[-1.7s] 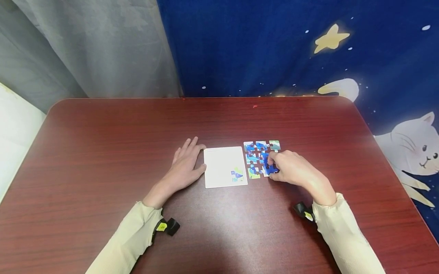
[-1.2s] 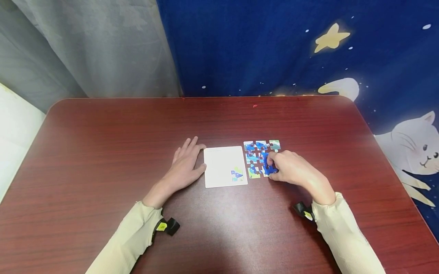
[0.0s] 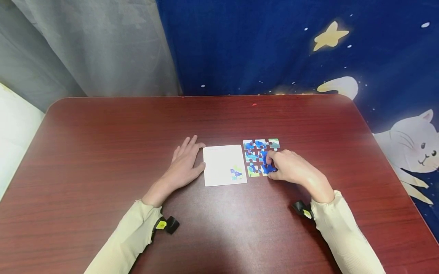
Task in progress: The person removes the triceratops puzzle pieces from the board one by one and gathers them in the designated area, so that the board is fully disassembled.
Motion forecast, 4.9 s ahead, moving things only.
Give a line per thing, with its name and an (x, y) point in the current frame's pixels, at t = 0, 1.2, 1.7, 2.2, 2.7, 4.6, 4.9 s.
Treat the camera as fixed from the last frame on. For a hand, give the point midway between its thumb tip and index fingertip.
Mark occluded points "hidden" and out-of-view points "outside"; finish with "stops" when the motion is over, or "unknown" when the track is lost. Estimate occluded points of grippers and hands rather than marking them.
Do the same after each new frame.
right hand: (266, 172) (237, 173) (236, 176) stops

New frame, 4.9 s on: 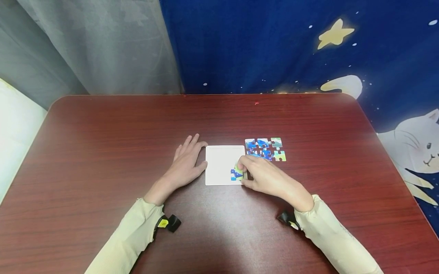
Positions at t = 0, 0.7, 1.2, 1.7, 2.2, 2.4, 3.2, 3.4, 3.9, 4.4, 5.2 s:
green and blue corner puzzle piece: (237, 174) (236, 174) (237, 174) (239, 172) (258, 162) (268, 162) (282, 164) (284, 165) (285, 167) stops
right hand: (237, 178) (235, 178) (236, 177) (240, 175) (261, 167) (268, 166) (283, 168) (284, 169) (287, 170) stops

